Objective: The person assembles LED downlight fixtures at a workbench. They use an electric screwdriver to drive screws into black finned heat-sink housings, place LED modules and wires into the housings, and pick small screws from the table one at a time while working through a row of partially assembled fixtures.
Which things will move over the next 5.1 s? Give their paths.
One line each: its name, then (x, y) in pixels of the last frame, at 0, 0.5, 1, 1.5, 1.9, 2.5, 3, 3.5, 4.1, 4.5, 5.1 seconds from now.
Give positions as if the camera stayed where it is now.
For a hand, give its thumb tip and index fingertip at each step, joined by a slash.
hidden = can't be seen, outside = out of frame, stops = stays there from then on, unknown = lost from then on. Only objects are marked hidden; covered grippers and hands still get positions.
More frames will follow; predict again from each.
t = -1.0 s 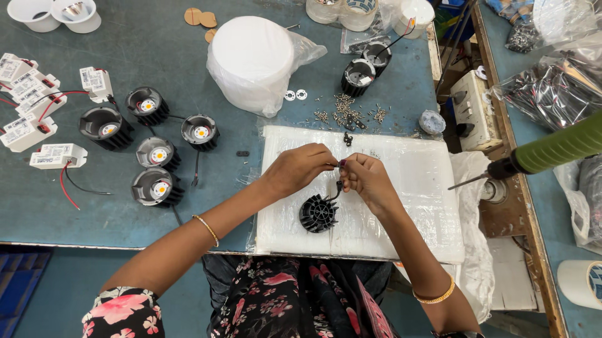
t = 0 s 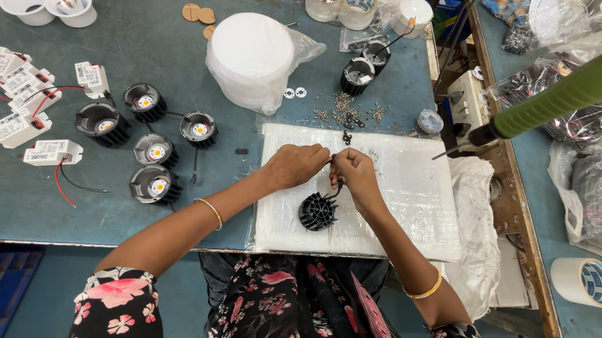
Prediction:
small black cable clamp plate: (332, 159) (345, 151) (375, 193) (350, 217) (348, 213) (328, 213) (325, 213) (325, 212) hidden hidden hidden
left hand: (326, 160)/(320, 158) (329, 148)/(322, 162) (316, 218)/(333, 193) (327, 218)/(332, 208) (320, 235)/(326, 221) (315, 243)/(326, 233) (316, 223)/(321, 208) (321, 221)/(322, 213) (323, 221)/(322, 214) (323, 221)/(322, 213) (315, 221)/(317, 212)
right hand: (336, 158)/(334, 164) (347, 156)/(350, 155) (379, 199)/(382, 191) (356, 223)/(353, 214) (355, 218)/(353, 210) (334, 220)/(334, 212) (335, 227)/(331, 217) (334, 228)/(332, 218) (358, 117)/(355, 109) (347, 108)/(348, 108) (402, 180)/(399, 174)

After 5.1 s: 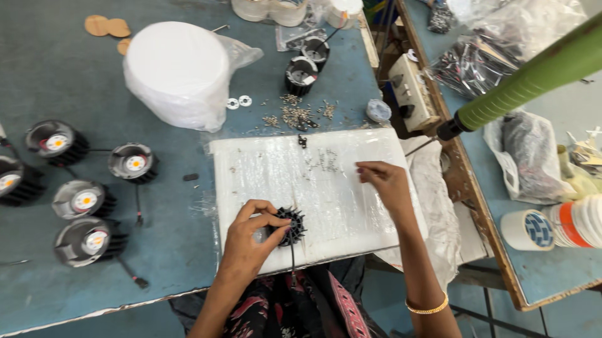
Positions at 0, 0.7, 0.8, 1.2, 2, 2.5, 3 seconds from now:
green electric screwdriver: (517, 89) (517, 89) (517, 89) (517, 89) (456, 114) (428, 169) (424, 174)
small silver screw: (357, 168) (405, 168) (400, 171) (373, 173) hidden hidden hidden
left hand: (286, 231)/(286, 222) (278, 231)/(278, 221) (277, 231)/(278, 221) (280, 230)/(280, 221) (295, 227)/(292, 218) (300, 228)/(298, 221) (301, 228)/(299, 221)
right hand: (363, 170)/(359, 164) (407, 167)/(407, 167) (401, 172)/(402, 172) (372, 174)/(381, 171) (536, 92)/(442, 97) (533, 213)/(405, 165) (523, 219)/(401, 172)

